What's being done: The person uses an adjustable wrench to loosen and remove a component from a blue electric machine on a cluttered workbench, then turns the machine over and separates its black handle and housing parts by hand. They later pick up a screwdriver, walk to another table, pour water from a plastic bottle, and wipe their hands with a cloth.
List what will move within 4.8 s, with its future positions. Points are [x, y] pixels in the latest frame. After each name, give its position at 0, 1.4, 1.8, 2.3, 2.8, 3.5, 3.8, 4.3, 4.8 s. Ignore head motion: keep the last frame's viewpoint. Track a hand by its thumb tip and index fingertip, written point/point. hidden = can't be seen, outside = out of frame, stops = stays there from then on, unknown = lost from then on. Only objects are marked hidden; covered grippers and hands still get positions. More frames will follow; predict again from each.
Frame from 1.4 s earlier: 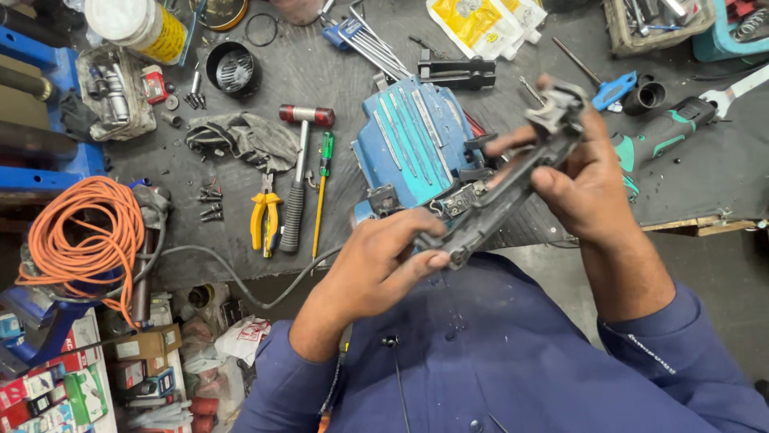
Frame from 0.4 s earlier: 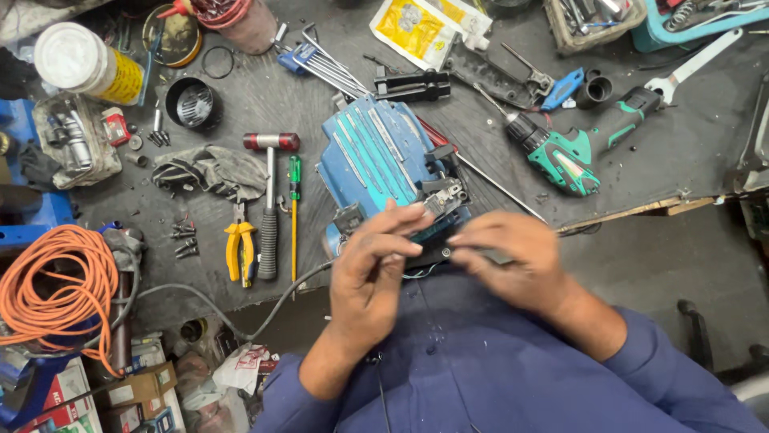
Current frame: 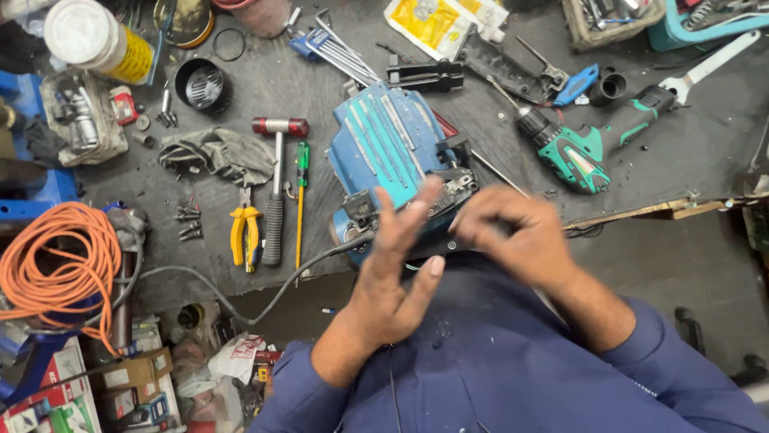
black handle half with switch and cord: [435, 198] [439, 243] [469, 328] [482, 354] [454, 345] [195, 228] [224, 206] stops
light blue motor wires: [413, 266] [413, 266] [413, 266] [416, 273] [374, 292] [412, 276] [412, 276] [405, 296] [388, 293]
left hand: [429, 256]/[417, 211] [381, 295]/[349, 230] [395, 330]/[400, 293] [418, 290]/[430, 283] [345, 322]/[352, 307] [182, 283]/[169, 275] [206, 264]/[200, 245] [390, 333]/[387, 297] [374, 332]/[386, 339]
right hand: [474, 220]/[475, 216] [490, 250]/[505, 188] [481, 316]/[478, 307] [495, 338]/[500, 330] [454, 352]/[468, 317] [417, 329]/[414, 306] [419, 307]/[433, 279] [408, 309]/[401, 306] [404, 313]/[394, 311]

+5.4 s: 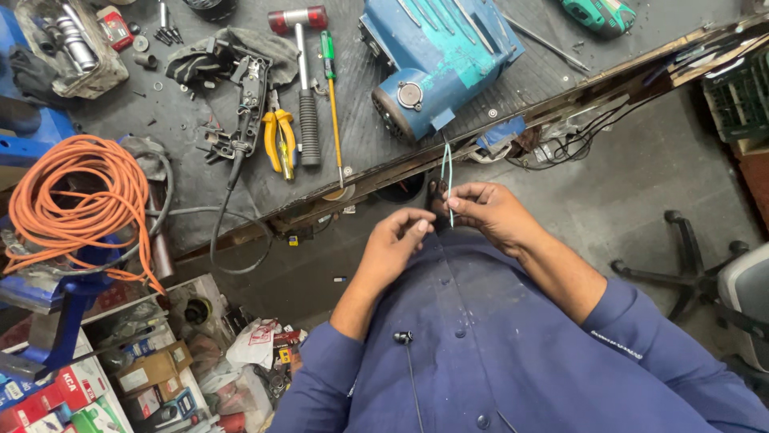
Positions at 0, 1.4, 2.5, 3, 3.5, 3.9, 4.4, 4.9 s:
light blue motor wires: [447, 177] [459, 146] [459, 146] [459, 146] [459, 146] [459, 146] hidden hidden
left hand: [424, 222]/[430, 216] [688, 136]/[712, 101] [666, 62]/outside [555, 145]/[579, 107] [448, 206]/[500, 173] [503, 180]/[537, 196] [665, 185]/[668, 188] outside
right hand: [448, 196]/[440, 195] [659, 44]/[586, 60] outside [676, 54]/[591, 68] [563, 155]/[511, 136] [633, 217]/[609, 179] outside outside

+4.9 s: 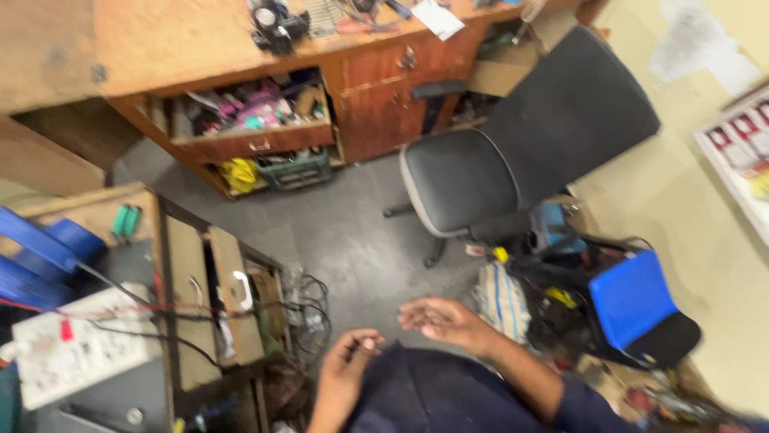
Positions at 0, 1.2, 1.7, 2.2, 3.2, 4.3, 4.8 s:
left hand: [368, 342]/[374, 335] [286, 96]/[292, 97] [261, 44]/[265, 43] outside outside outside outside
right hand: [424, 333]/[404, 311] [339, 46]/[342, 49] outside outside outside outside outside

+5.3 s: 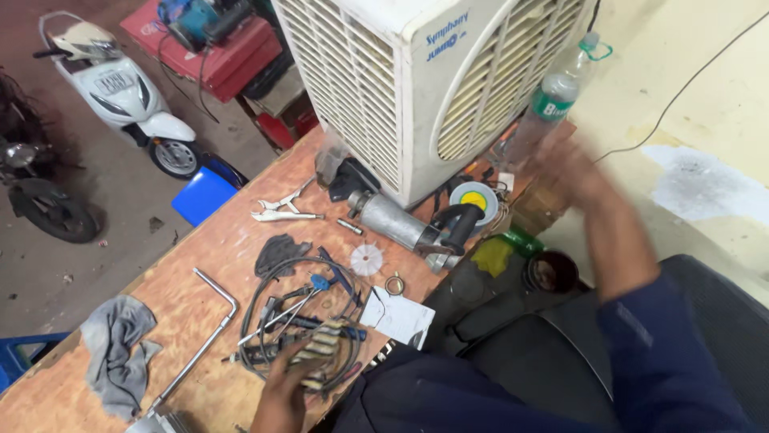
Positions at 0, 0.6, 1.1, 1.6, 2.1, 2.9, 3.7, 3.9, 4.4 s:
black and cream striped cloth: [322, 351] [290, 415] [288, 391] outside outside outside outside outside outside
clear plastic bottle with green label: [550, 106] [541, 114] [521, 170] [335, 351] outside outside outside outside outside
left hand: [295, 384]/[315, 361] [285, 402]/[279, 390] [307, 392]/[287, 362] outside/[266, 388] outside outside outside outside outside
right hand: [554, 145]/[536, 136] [568, 33]/[592, 28] [594, 149]/[586, 158] [394, 266]/[403, 259] [180, 405]/[156, 395] outside outside outside outside

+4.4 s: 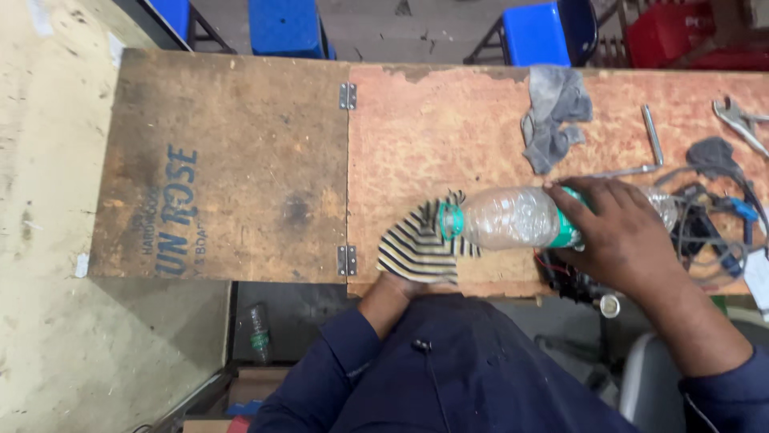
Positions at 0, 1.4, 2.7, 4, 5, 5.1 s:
black and cream striped cloth: [421, 247] [403, 237] [420, 241] [425, 244] [441, 231] [444, 232]
clear plastic bottle with green label: [559, 218] [569, 223] [607, 209] [624, 202] stops
left hand: [455, 231]/[452, 197] [394, 214]/[415, 195] [386, 225]/[420, 212] [401, 202]/[445, 194] [418, 186]/[467, 183] [420, 186]/[467, 183]
right hand: [557, 250]/[550, 188] [563, 255]/[550, 195] [617, 229]/[548, 192] [610, 233]/[539, 197] [611, 224]/[602, 183] [617, 224]/[618, 180]

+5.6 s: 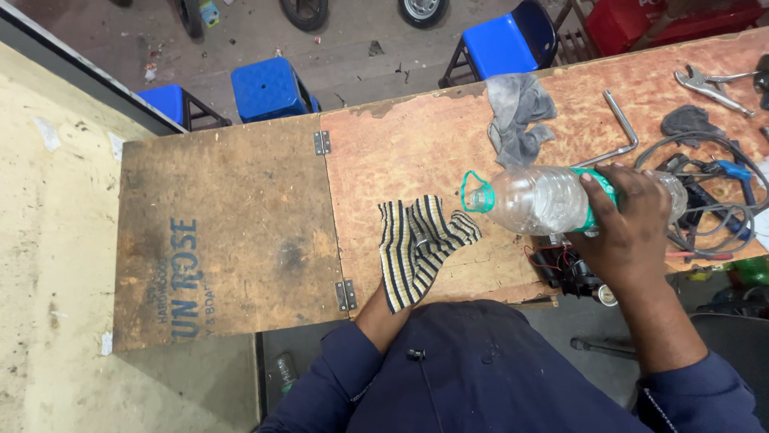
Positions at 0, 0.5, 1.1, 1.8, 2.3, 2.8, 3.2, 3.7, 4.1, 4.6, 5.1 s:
black and cream striped cloth: [421, 248] [423, 253] [354, 251] [428, 243] [422, 246] [430, 213] [428, 216] [432, 220] [433, 220] [443, 233] [443, 234]
clear plastic bottle with green label: [579, 200] [579, 206] [585, 211] [571, 230] [570, 206] [561, 185] [548, 173] [561, 170] [569, 169] [588, 168] [621, 182]
left hand: [393, 219]/[430, 211] [402, 227]/[429, 222] [418, 238]/[402, 225] [396, 222]/[422, 213] [396, 228]/[434, 219] [409, 215]/[443, 201] [409, 213]/[444, 198] [417, 210]/[448, 195] [419, 209]/[451, 194] [426, 211]/[453, 197] [416, 211]/[449, 200]
right hand: [568, 223]/[583, 177] [568, 226]/[585, 181] [574, 234]/[592, 188] [565, 258]/[566, 205] [576, 230]/[512, 202] [516, 246]/[455, 205] [502, 240]/[442, 199] [515, 237]/[453, 192] [520, 237]/[462, 192] [527, 231]/[479, 185] [597, 215]/[531, 175]

